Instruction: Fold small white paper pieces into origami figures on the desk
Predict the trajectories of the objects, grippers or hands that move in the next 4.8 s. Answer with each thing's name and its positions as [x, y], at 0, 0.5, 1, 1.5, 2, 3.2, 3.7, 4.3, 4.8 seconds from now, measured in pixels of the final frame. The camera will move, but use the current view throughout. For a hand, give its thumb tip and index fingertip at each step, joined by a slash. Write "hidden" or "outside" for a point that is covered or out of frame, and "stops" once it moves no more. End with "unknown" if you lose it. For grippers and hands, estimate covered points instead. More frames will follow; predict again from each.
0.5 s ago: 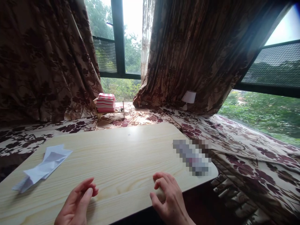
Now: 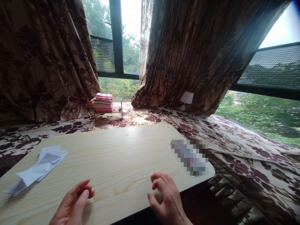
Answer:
small creased white paper piece: [30, 175] [30, 175] [30, 175] [30, 175] [30, 175] [30, 175] [30, 175] [23, 183] [87, 147]
right hand: [154, 193]/[155, 193] [154, 193]/[155, 192] [154, 193]/[155, 192] [154, 193]/[155, 192] [154, 193]/[155, 193] [169, 189]/[170, 188] [145, 180]/[146, 182] [128, 187]/[129, 185] [107, 153]/[108, 150]

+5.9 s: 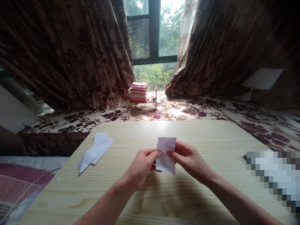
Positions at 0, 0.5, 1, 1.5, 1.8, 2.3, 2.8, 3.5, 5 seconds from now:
small creased white paper piece: [166, 155] [166, 159] [164, 160] [161, 158] [160, 156] [162, 157] [161, 157] [164, 153] [164, 157]
left hand: [165, 152]/[168, 158] [162, 152]/[166, 157] [161, 153]/[165, 157] [163, 151]/[165, 153] [161, 149]/[161, 151] [162, 150]/[160, 155] [162, 150]/[158, 158] [164, 153]/[169, 158] [163, 155]/[168, 159]
right hand: [166, 151]/[164, 152] [167, 153]/[165, 152] [171, 157]/[164, 155] [169, 151]/[164, 149] [166, 149]/[168, 159] [164, 153]/[171, 162] [165, 151]/[169, 161] [165, 149]/[166, 155] [173, 158]/[163, 156]

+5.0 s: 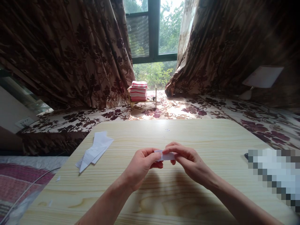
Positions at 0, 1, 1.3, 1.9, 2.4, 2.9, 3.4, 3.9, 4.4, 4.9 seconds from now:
small creased white paper piece: [165, 156] [164, 155] [164, 154] [164, 154] [160, 150] [159, 149] [162, 151] [164, 151] [166, 152] [165, 155]
left hand: [164, 154]/[169, 158] [161, 151]/[163, 157] [161, 149]/[162, 157] [161, 149]/[161, 160] [156, 145]/[158, 150] [155, 144]/[159, 149] [156, 146]/[159, 157] [159, 144]/[163, 149] [163, 152]/[168, 150] [163, 151]/[170, 154]
right hand: [174, 156]/[164, 155] [167, 150]/[169, 157] [168, 149]/[170, 158] [169, 148]/[172, 159] [171, 147]/[170, 151] [169, 156]/[164, 148] [170, 151]/[167, 148] [174, 147]/[169, 148] [174, 143]/[175, 153] [172, 145]/[173, 155]

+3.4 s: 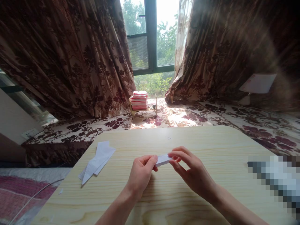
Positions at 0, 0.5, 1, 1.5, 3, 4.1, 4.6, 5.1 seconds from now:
left hand: [158, 155]/[160, 167] [160, 154]/[165, 159] [164, 162]/[169, 159] [164, 160]/[171, 163] [160, 157]/[164, 162] [162, 159]/[165, 165] [162, 159]/[167, 163] [158, 154]/[164, 163]
right hand: [171, 161]/[168, 158] [174, 156]/[170, 157] [174, 152]/[176, 162] [172, 154]/[174, 164] [170, 169]/[163, 157] [171, 168]/[166, 161] [172, 168]/[166, 162] [175, 158]/[171, 158]

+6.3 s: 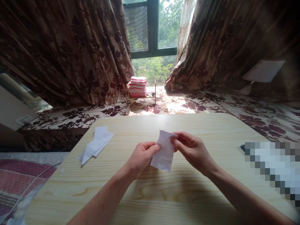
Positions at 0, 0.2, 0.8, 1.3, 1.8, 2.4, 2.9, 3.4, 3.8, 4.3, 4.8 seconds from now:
small creased white paper piece: [164, 151] [164, 152] [165, 156] [164, 160] [164, 159] [162, 156] [168, 156] [168, 155] [164, 155] [163, 158] [163, 157]
left hand: [164, 145]/[169, 149] [164, 146]/[168, 152] [164, 149]/[168, 155] [164, 150]/[168, 155] [164, 150]/[169, 152] [163, 145]/[166, 152] [166, 146]/[171, 152] [165, 145]/[170, 151] [162, 142]/[166, 146] [162, 143]/[163, 151] [160, 142]/[161, 153]
right hand: [171, 140]/[168, 138] [169, 144]/[166, 137] [169, 146]/[166, 140] [171, 147]/[167, 148] [174, 148]/[168, 150] [175, 141]/[170, 142] [165, 142]/[165, 146] [173, 134]/[171, 139] [165, 144]/[164, 145] [164, 147]/[163, 147] [166, 149]/[158, 147]

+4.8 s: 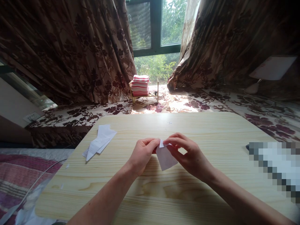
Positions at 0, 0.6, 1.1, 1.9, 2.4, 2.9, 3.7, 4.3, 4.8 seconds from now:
small creased white paper piece: [166, 155] [168, 154] [170, 151] [163, 141] [165, 137] [166, 139] [168, 142] [160, 139] [162, 138]
left hand: [163, 139]/[164, 150] [165, 141]/[169, 144] [167, 141]/[170, 146] [162, 137]/[164, 138] [163, 138]/[166, 140] [166, 141]/[169, 141] [165, 141]/[167, 150] [162, 139]/[164, 146] [162, 139]/[169, 143]
right hand: [169, 147]/[161, 144] [168, 142]/[168, 149] [171, 140]/[171, 148] [167, 148]/[165, 148] [171, 142]/[170, 144] [170, 141]/[171, 138] [170, 137]/[168, 146] [166, 146]/[170, 146] [167, 150]/[163, 145]

